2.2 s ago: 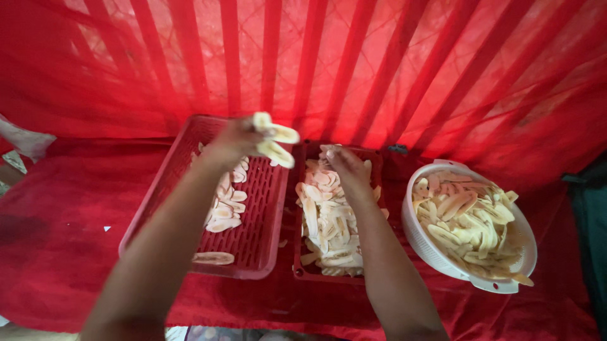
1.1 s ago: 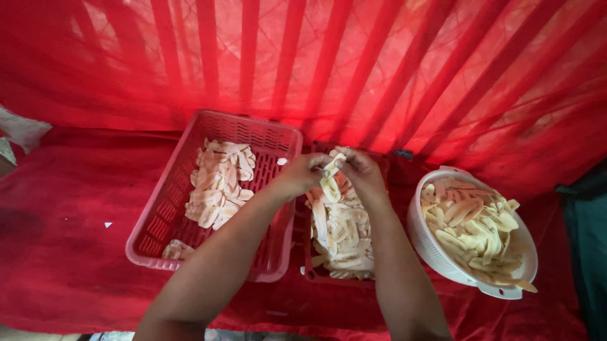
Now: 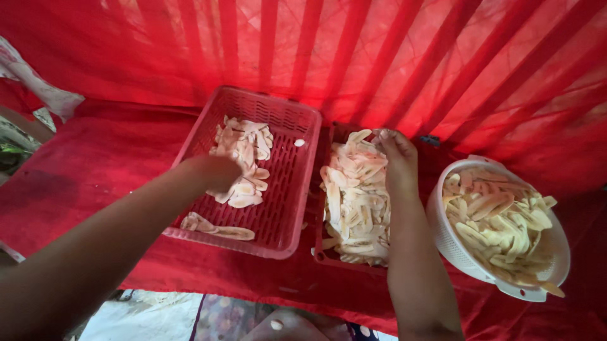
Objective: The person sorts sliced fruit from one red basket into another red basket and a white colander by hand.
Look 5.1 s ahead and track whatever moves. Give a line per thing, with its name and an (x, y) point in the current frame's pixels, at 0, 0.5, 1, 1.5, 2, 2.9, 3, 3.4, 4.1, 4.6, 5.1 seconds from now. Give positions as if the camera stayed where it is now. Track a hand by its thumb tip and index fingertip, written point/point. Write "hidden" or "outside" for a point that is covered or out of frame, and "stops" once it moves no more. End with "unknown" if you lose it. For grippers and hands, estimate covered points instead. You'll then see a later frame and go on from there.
small clump of long banana slices: (214, 228) (228, 229) (342, 151) (345, 136) (345, 133) (356, 137) (356, 137) (358, 149) (343, 145) (358, 147) hidden
left hand: (224, 193)/(227, 184) (211, 214)/(212, 212) (328, 145)/(331, 141) (324, 138)/(332, 129) (335, 137)/(343, 131) (339, 143)/(349, 133) (338, 141)/(348, 131) (341, 163)/(361, 153) (335, 147)/(347, 119) (354, 148)/(358, 109) (252, 207)/(264, 179)
right hand: (385, 133)/(378, 134) (379, 138)/(374, 136) (341, 164)/(335, 143) (375, 146)/(372, 135) (367, 152)/(361, 135) (375, 145)/(373, 138) (385, 141)/(385, 137) (377, 144)/(376, 136) (372, 144)/(370, 139) (361, 150)/(359, 140) (391, 135)/(387, 132)

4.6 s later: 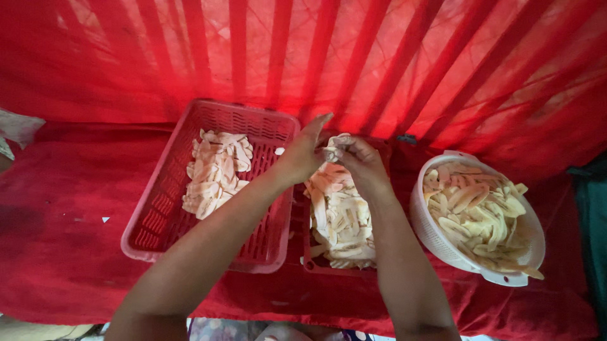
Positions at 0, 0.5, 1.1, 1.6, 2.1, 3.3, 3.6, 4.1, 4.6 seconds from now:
large handful of banana slices: hidden hidden hidden (199, 181) (210, 170) (319, 139) (321, 142) (316, 140) (326, 147)
left hand: (331, 150)/(332, 111) (234, 217)/(245, 187) (240, 206)/(244, 172) (220, 182)/(187, 168) (222, 172)/(209, 169) (316, 143)/(320, 128) (318, 148)/(323, 138) (320, 143)/(323, 134) (328, 154)/(331, 144)
right hand: (339, 151)/(336, 142) (366, 134)/(363, 132) (364, 134)/(361, 133) (361, 135)/(358, 135) (360, 136)/(356, 135) (335, 149)/(339, 135) (341, 146)/(340, 138) (355, 141)/(356, 135) (359, 140)/(358, 134)

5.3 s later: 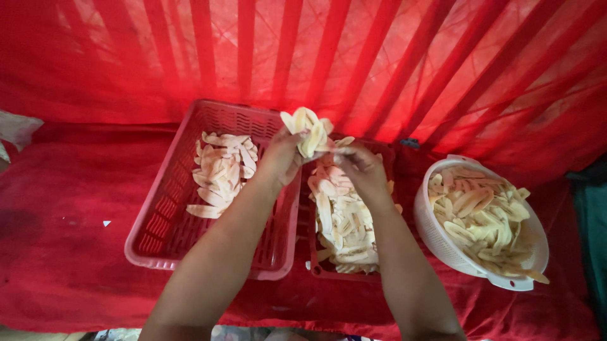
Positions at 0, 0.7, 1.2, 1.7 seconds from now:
large handful of banana slices: (307, 131) (329, 149) (309, 134) (337, 157)
left hand: (305, 130)/(312, 117) (328, 149)/(334, 145) (309, 129)/(315, 122) (338, 170)/(344, 156)
right hand: (336, 159)/(334, 152) (340, 159)/(345, 145) (379, 141)/(386, 135) (350, 153)/(348, 146)

